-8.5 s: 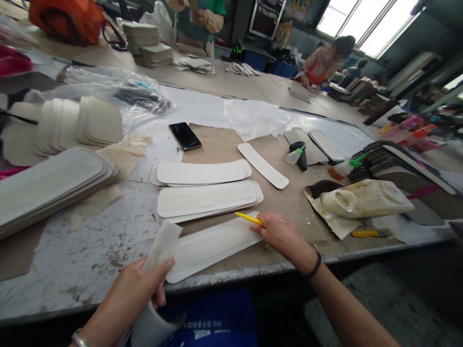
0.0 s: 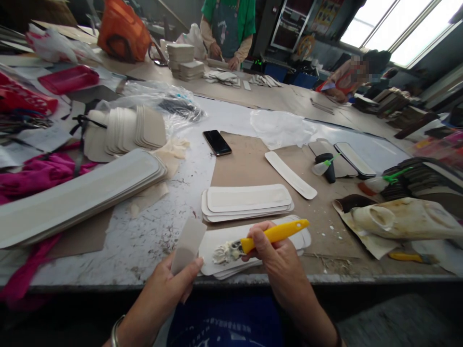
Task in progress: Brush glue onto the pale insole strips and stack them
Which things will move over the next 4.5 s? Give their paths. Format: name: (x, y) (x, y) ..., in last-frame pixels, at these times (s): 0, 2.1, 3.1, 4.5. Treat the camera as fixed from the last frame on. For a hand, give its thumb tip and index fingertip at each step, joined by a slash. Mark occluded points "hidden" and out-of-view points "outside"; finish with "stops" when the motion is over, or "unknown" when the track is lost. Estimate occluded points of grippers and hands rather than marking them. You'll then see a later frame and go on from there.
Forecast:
yellow-handled glue brush: (260, 238) (338, 265) (258, 248) (223, 241)
bunch of thin translucent strips: (184, 257) hidden (214, 264) (183, 258)
thin translucent strip: hidden hidden (231, 242) (258, 263)
right hand: (256, 228)/(250, 237) (319, 248)/(318, 244) (233, 244)/(233, 258) (226, 260)/(241, 255)

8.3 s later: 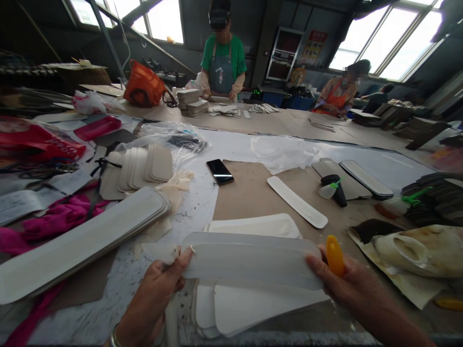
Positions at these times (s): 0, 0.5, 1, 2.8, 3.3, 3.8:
yellow-handled glue brush: (335, 259) (334, 276) (339, 257) (298, 218) (279, 217) (315, 213)
bunch of thin translucent strips: (165, 255) (161, 254) (169, 277) hidden hidden hidden
pale insole strip: (252, 260) (245, 272) (254, 274) (249, 244) (245, 244) (248, 241)
thin translucent strip: (252, 260) (245, 272) (254, 275) (249, 244) (245, 244) (248, 241)
left hand: (195, 249)/(191, 259) (186, 249)/(184, 257) (193, 263)/(187, 284) unknown
right hand: (305, 257)/(322, 279) (301, 270)/(312, 289) (313, 253)/(322, 273) (285, 225)/(297, 233) (282, 220)/(281, 218) (319, 214)/(316, 216)

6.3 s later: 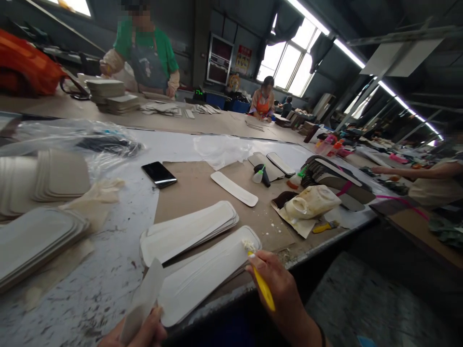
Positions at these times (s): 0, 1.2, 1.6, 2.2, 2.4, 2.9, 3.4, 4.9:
yellow-handled glue brush: (259, 276) (247, 289) (240, 283) (253, 275) (222, 289) (269, 247) (259, 277) (200, 258)
bunch of thin translucent strips: hidden hidden (148, 300) (148, 304) (151, 302) (154, 301) (156, 296) (134, 321)
right hand: (254, 269)/(246, 260) (236, 281)/(227, 274) (237, 277)/(229, 271) (242, 274)/(237, 275) (216, 286)/(209, 287) (264, 245)/(260, 243) (254, 272)/(248, 268) (192, 280)/(207, 279)

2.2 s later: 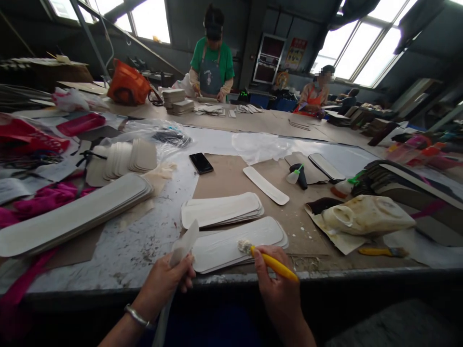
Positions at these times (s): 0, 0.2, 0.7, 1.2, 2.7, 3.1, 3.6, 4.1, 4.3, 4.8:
yellow-handled glue brush: (268, 260) (236, 262) (290, 243) (273, 265) (222, 233) (213, 237) (238, 241) (270, 231) (269, 230) (279, 229)
bunch of thin translucent strips: (181, 253) (182, 252) (185, 251) (186, 249) (171, 260) (172, 258) (179, 254) stops
thin translucent strip: hidden hidden hidden hidden (232, 256) (232, 255) (231, 252) (230, 245) stops
left hand: (198, 255)/(193, 267) (199, 255)/(193, 270) (201, 255)/(194, 271) (199, 252)/(193, 272) (194, 249)/(189, 265) (193, 249)/(189, 261) (197, 248)/(188, 259) (199, 246)/(188, 264) (199, 247)/(188, 265) (197, 249)/(187, 270)
right hand: (256, 255)/(251, 255) (231, 256)/(226, 256) (285, 238)/(280, 236) (269, 259)/(263, 253) (213, 248)/(226, 252) (212, 247)/(220, 250) (239, 246)/(245, 249) (274, 233)/(276, 237) (274, 232)/(276, 237) (279, 230)/(282, 235)

